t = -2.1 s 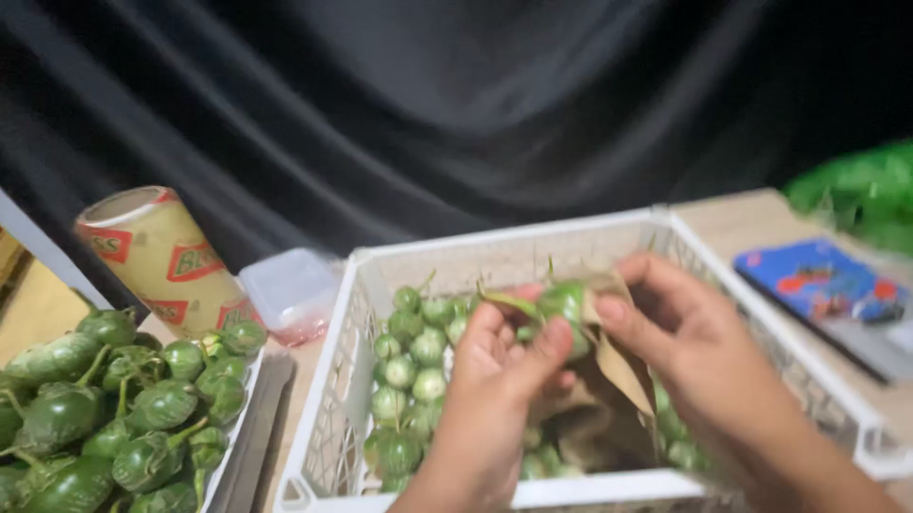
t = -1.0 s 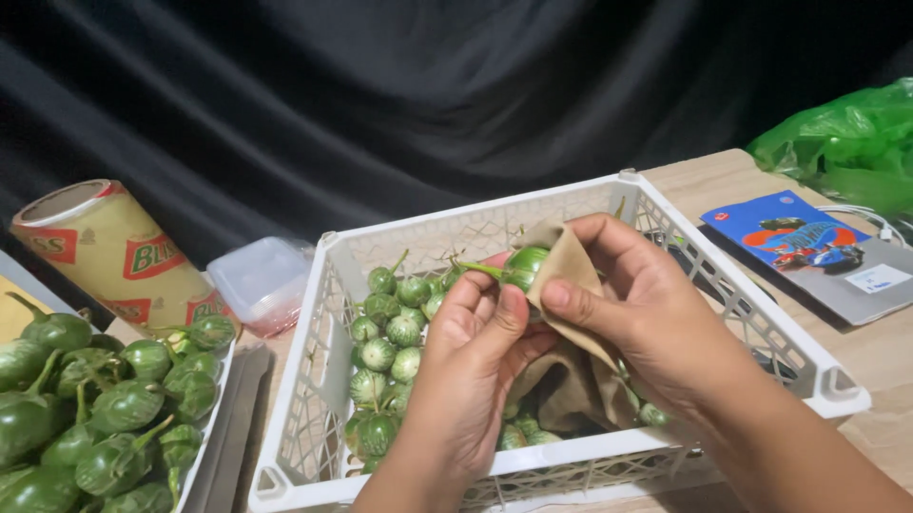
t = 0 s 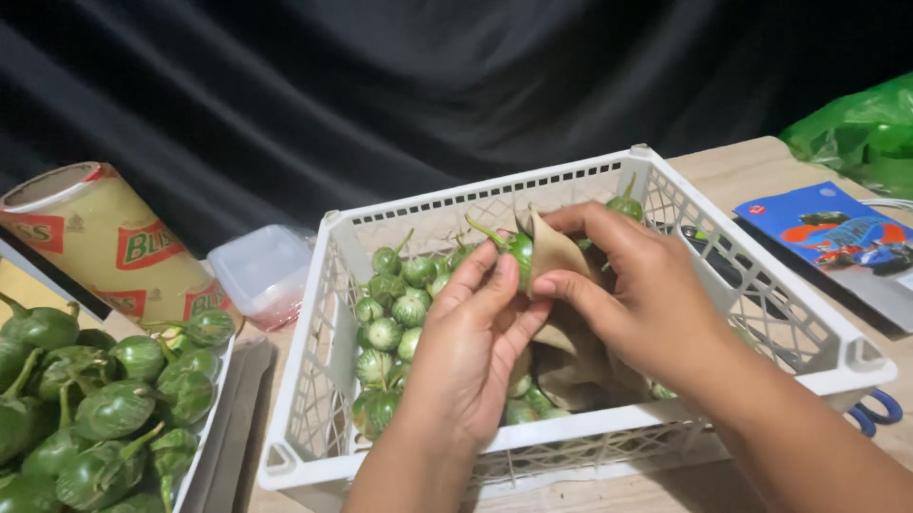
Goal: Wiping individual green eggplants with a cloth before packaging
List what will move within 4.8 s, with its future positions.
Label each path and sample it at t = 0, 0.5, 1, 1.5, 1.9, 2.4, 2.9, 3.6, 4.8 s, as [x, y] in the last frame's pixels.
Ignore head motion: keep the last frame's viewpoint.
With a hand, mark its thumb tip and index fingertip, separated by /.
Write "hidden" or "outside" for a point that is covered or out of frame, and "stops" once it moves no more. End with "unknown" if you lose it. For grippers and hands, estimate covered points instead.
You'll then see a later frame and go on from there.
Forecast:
tan wiping cloth: [573, 313] [575, 321] [577, 331] [594, 313] [582, 318] [578, 324] [594, 323] stops
round green eggplant: [522, 256] [527, 269] [531, 275] [548, 274] [534, 277] [533, 283] [552, 283] [548, 283] [549, 290]
left hand: [509, 261]/[497, 240] [519, 271]/[515, 242] [523, 291]/[519, 248] [531, 281]/[528, 261] [548, 301]/[513, 259] [556, 297]/[531, 248] [575, 308]/[543, 247] [574, 309]/[535, 261] [573, 315]/[557, 259]
right hand: [544, 278]/[545, 232] [554, 287]/[554, 244] [550, 292]/[557, 244] [591, 236]/[589, 237] [558, 282]/[559, 247] [558, 285]/[563, 260] [580, 256]/[586, 263] [576, 258]/[556, 254] [573, 270]/[576, 259]

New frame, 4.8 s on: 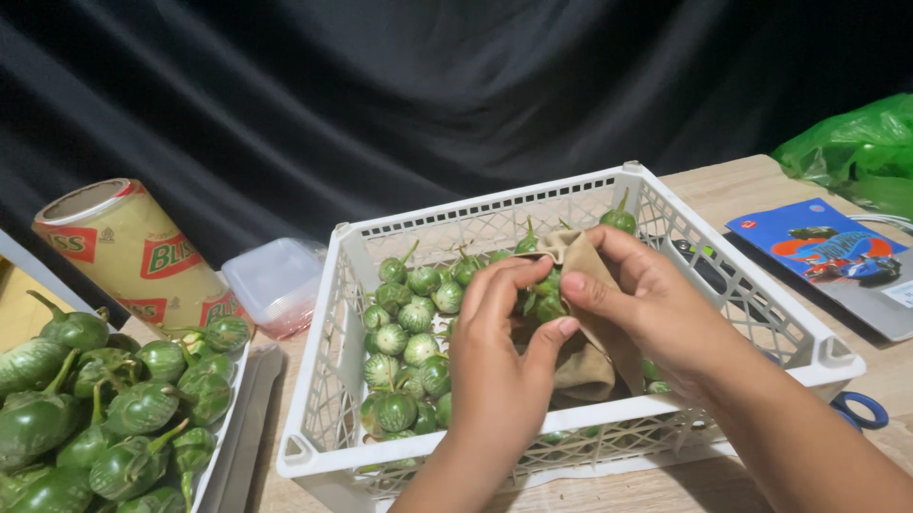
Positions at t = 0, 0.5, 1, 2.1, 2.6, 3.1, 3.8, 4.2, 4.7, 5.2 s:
round green eggplant: [544, 296] [541, 293] [538, 290] [537, 275] [539, 280] [544, 282] [541, 280] [546, 286] [536, 286] outside
left hand: [565, 319]/[550, 267] [559, 323]/[545, 262] [570, 312]/[536, 261] [553, 300]/[512, 242] [566, 309]/[532, 251] [559, 301]/[531, 246] [566, 305]/[532, 242] [571, 313]/[544, 248] [524, 298]/[514, 246] outside
right hand: [565, 278]/[569, 268] [565, 280]/[576, 268] [563, 283]/[568, 271] [567, 272]/[567, 247] [562, 277]/[563, 259] [571, 271]/[578, 259] [568, 281]/[577, 261] [572, 274]/[555, 251] [562, 275]/[551, 256] unknown

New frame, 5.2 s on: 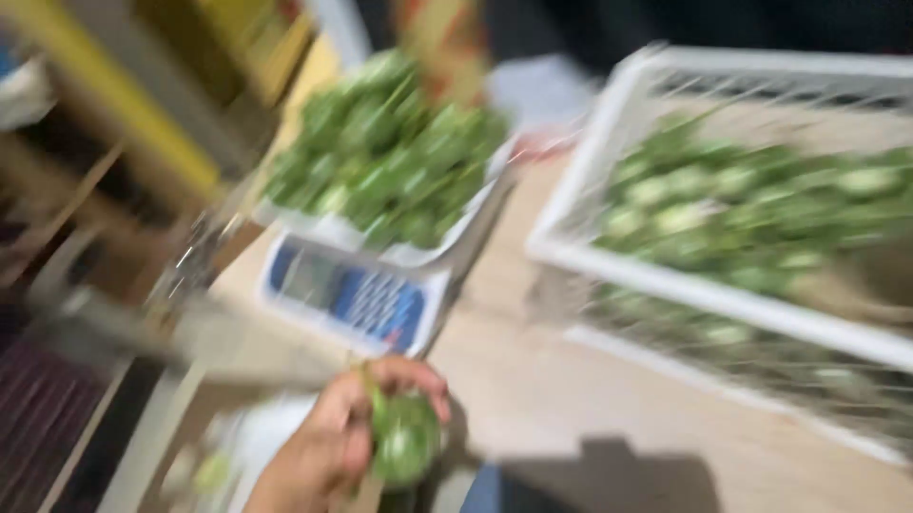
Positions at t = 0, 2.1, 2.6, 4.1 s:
left hand: [368, 441]/[436, 384] [862, 385]/[805, 361] [684, 321]/[700, 283] outside/[843, 127]

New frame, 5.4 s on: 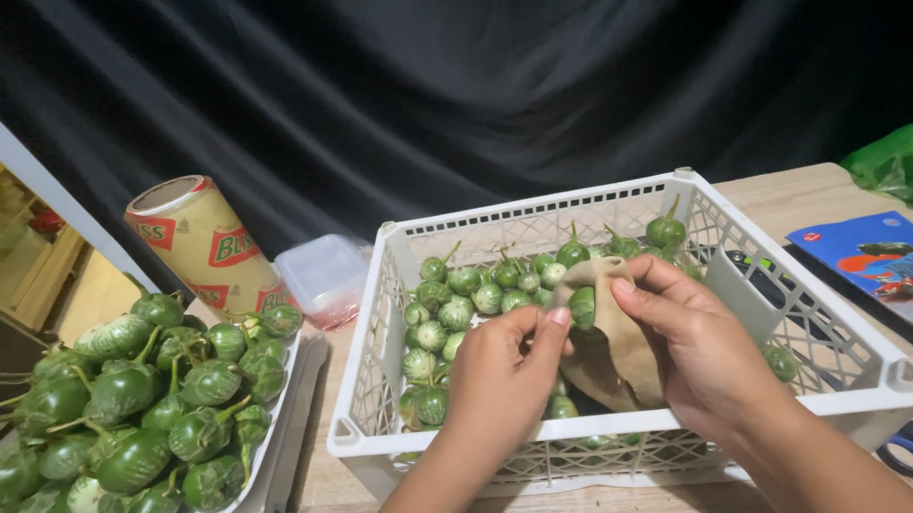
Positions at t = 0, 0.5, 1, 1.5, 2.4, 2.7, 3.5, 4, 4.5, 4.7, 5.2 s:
tan wiping cloth: [613, 335] [605, 336] [598, 342] [604, 339] [595, 338] [606, 346] [608, 337] [593, 336] [596, 335] [592, 335] [598, 340]
round green eggplant: [582, 308] [577, 315] [570, 313] [573, 315] [567, 316] [573, 317] [581, 318] [566, 316] [574, 336] stops
left hand: [563, 312]/[568, 358] [560, 310]/[546, 359] [573, 316]/[556, 346] [562, 306]/[545, 347] [574, 318]/[558, 330] [580, 320]/[557, 335] [576, 317]/[561, 334] [565, 319]/[552, 340] [566, 313]/[550, 346] [557, 314]/[553, 339] [552, 315]/[544, 348]
right hand: [615, 284]/[622, 287] [597, 294]/[583, 283] [590, 309]/[586, 290] [601, 304]/[604, 296] [587, 304]/[568, 284] [596, 299]/[568, 296] [605, 290]/[566, 280] [588, 306]/[546, 284] [584, 317]/[559, 302] [583, 326]/[564, 310] [582, 322]/[558, 302]

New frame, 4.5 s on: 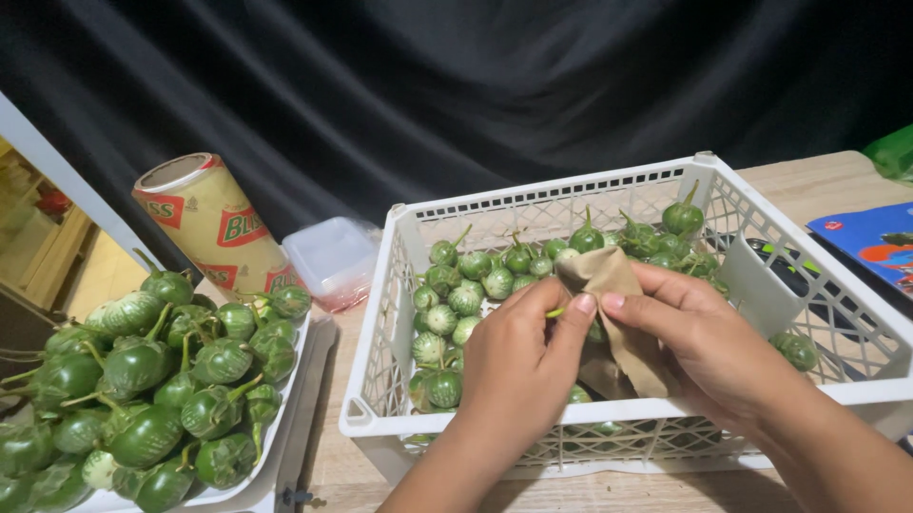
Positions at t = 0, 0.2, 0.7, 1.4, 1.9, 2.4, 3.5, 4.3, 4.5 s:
right hand: [601, 303]/[575, 288] [600, 312]/[581, 296] [599, 308]/[573, 288] [635, 275]/[593, 279] [612, 303]/[577, 284] [606, 304]/[584, 284] [601, 316]/[576, 279] [615, 300]/[594, 281] [615, 297]/[593, 279]

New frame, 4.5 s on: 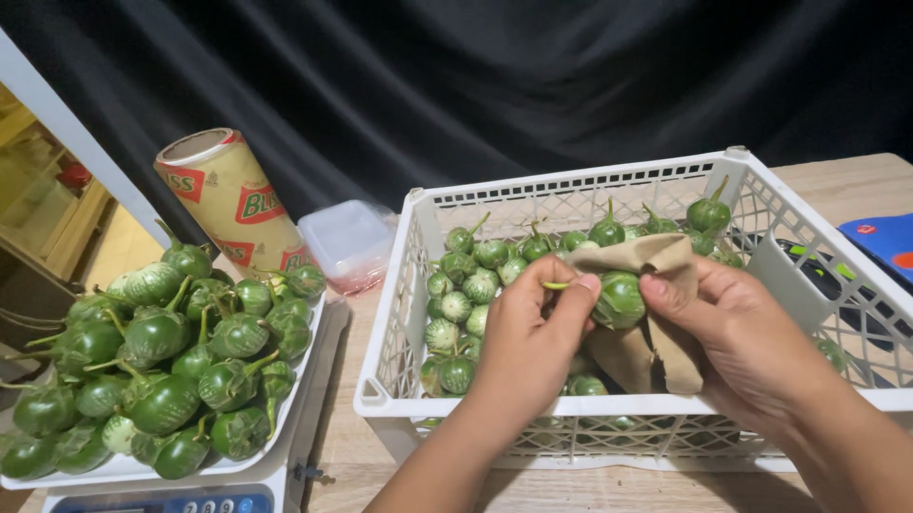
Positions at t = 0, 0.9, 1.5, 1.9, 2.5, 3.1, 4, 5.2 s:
left hand: [594, 281]/[586, 307] [611, 288]/[587, 315] [608, 286]/[587, 319] [612, 291]/[597, 316] [604, 287]/[594, 307] [595, 280]/[586, 302] [636, 324]/[609, 267] [646, 317]/[609, 274]
right hand: [642, 287]/[618, 268] [632, 292]/[602, 272] [719, 229]/[591, 256] [635, 288]/[590, 268] [643, 279]/[607, 267] [647, 283]/[615, 264] [629, 294]/[607, 253] [660, 267]/[626, 253]

